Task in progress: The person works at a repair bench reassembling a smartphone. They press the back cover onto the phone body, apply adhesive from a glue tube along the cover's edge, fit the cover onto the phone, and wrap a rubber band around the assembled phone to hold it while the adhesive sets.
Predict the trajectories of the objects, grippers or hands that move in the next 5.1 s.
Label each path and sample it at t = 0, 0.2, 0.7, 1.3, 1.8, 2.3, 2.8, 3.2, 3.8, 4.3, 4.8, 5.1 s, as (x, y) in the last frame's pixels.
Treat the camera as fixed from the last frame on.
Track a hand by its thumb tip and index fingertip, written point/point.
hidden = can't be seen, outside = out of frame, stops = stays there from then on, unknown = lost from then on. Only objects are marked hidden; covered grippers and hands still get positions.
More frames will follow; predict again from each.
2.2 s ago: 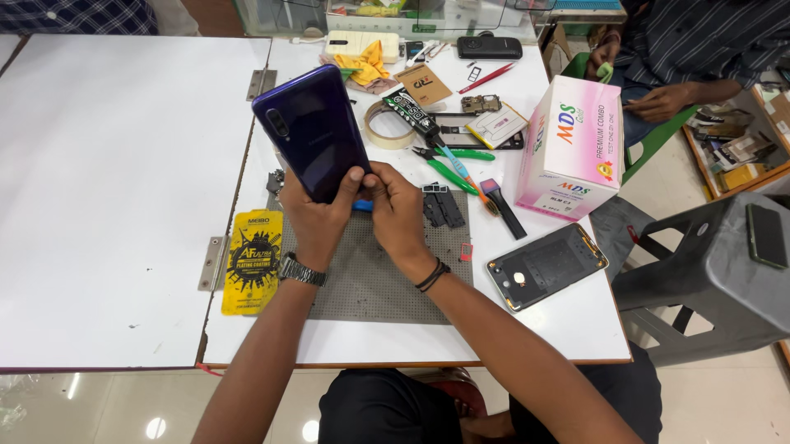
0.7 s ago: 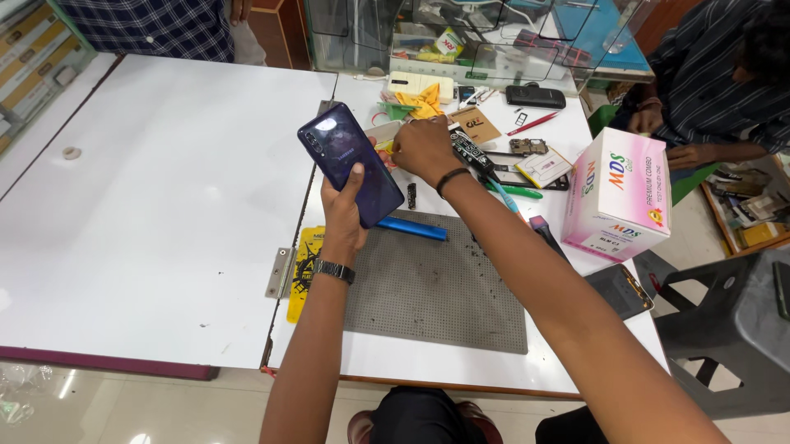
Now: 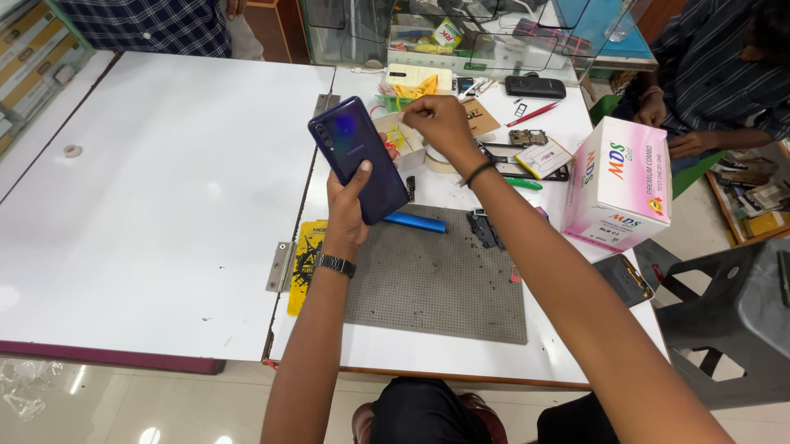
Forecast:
dark blue smartphone: (358, 160) (369, 166) (403, 197) (420, 211) (418, 218) (418, 218) (394, 185) (422, 201) (381, 173) (405, 192) (419, 217) (422, 222)
yellow rubber band: (395, 120) (425, 134) (480, 183) (483, 183) (474, 190) (452, 220) (407, 190) (435, 214) (412, 220) (426, 211) (447, 227) (451, 233)
left hand: (374, 161)/(374, 138) (379, 175)/(389, 141) (411, 197)/(434, 167) (435, 248)/(448, 189) (436, 237)/(463, 180) (437, 232)/(466, 191) (416, 210)/(395, 145) (448, 232)/(438, 165) (403, 187)/(378, 132) (428, 211)/(407, 155) (427, 236)/(453, 192) (432, 247)/(463, 201)
right hand: (401, 115)/(403, 116) (429, 128)/(424, 128) (488, 175)/(480, 185) (494, 188)/(478, 169) (481, 195)/(464, 180) (452, 224)/(451, 207) (427, 232)/(415, 240) (449, 240)/(421, 233) (388, 273)/(470, 187) (423, 224)/(421, 198) (438, 213)/(441, 215) (454, 223)/(459, 226)

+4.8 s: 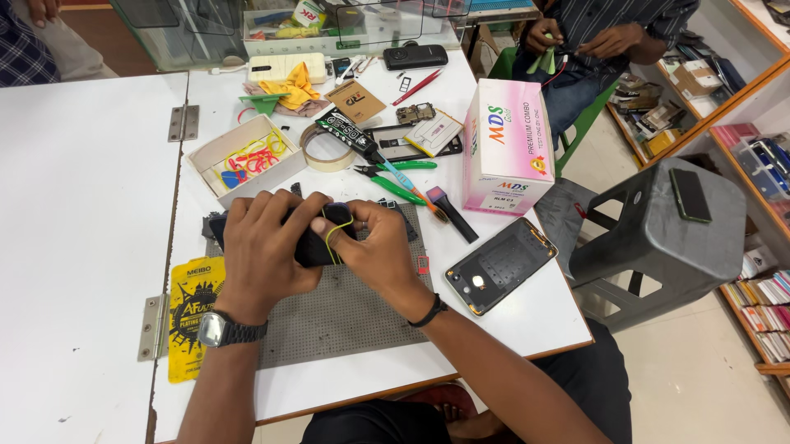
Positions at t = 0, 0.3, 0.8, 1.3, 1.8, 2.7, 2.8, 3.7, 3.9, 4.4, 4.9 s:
dark blue smartphone: (296, 234) (301, 240) (312, 237) (221, 227) (249, 234) (227, 232) (226, 232) (224, 236) (227, 232) (257, 205) (286, 205)
yellow rubber band: (332, 237) (337, 243) (344, 229) (186, 213) (224, 224) (187, 223) (186, 221) (185, 225) (189, 222) (209, 196) (230, 181)
left hand: (313, 252)/(324, 199) (321, 263)/(338, 206) (334, 254)/(337, 199) (192, 237)/(218, 175) (261, 247)/(242, 191) (197, 244)/(219, 195) (193, 244)/(222, 197) (203, 251)/(225, 202) (217, 241)/(233, 188) (249, 198)/(229, 176) (250, 185)/(146, 162)
right hand: (317, 224)/(326, 224) (338, 231)/(347, 232) (339, 233)/(352, 217) (270, 295)/(289, 222) (275, 296)/(292, 222) (271, 304)/(294, 209) (276, 310)/(301, 200) (302, 235)/(289, 226) (304, 235)/(291, 226) (325, 212)/(324, 192) (334, 203)/(335, 183)

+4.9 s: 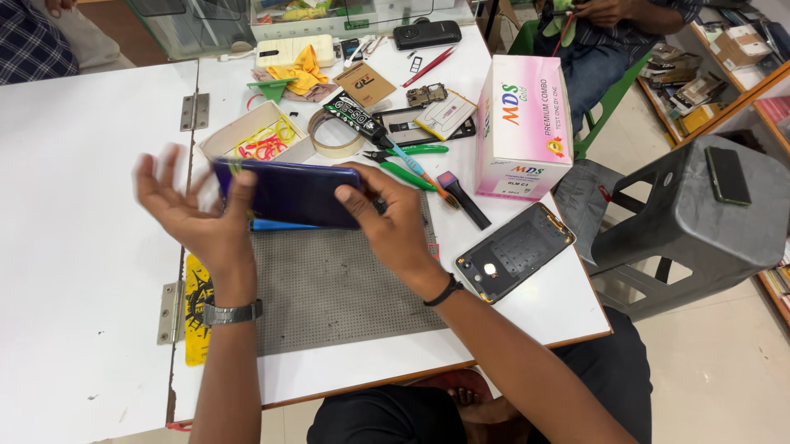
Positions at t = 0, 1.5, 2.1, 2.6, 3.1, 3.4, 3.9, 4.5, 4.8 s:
dark blue smartphone: (291, 194) (203, 184) (218, 180) (220, 182) (309, 212) (318, 215) (315, 210) (250, 185) (289, 193)
yellow rubber band: hidden hidden hidden (270, 114) (325, 163) (330, 163) (336, 162) (264, 199) (292, 206)
left hand: (254, 174)/(153, 153) (247, 175)/(166, 156) (262, 179)/(187, 149) (259, 181)/(185, 153) (325, 234)/(317, 178) (342, 235)/(329, 182) (328, 232)/(324, 171) (288, 195)/(237, 148) (324, 215)/(296, 164)
right hand: (339, 191)/(341, 170) (285, 130)/(274, 122) (298, 126)/(284, 125) (277, 101)/(285, 97) (342, 160)/(336, 157) (343, 156)/(338, 157) (343, 159)/(342, 160) (307, 265)/(294, 261) (308, 238)/(273, 243)

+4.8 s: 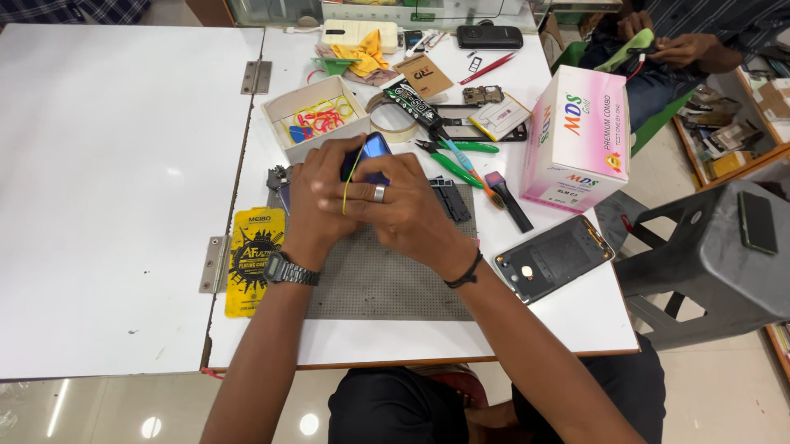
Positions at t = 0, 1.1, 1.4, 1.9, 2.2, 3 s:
dark blue smartphone: (346, 166) (346, 187) (326, 166) (323, 173) (347, 187) (347, 178)
yellow rubber band: (351, 179) (394, 176) (377, 177) (365, 184) (393, 185) (383, 177)
left hand: (374, 193)/(358, 140) (369, 212)/(382, 154) (349, 175)/(328, 124) (348, 175)/(338, 141) (362, 208)/(386, 159) (366, 200)/(367, 147)
right hand: (363, 211)/(333, 210) (362, 179)/(369, 134) (327, 215)/(384, 122) (348, 178)/(344, 166) (373, 181)/(373, 170) (413, 146)/(436, 149)

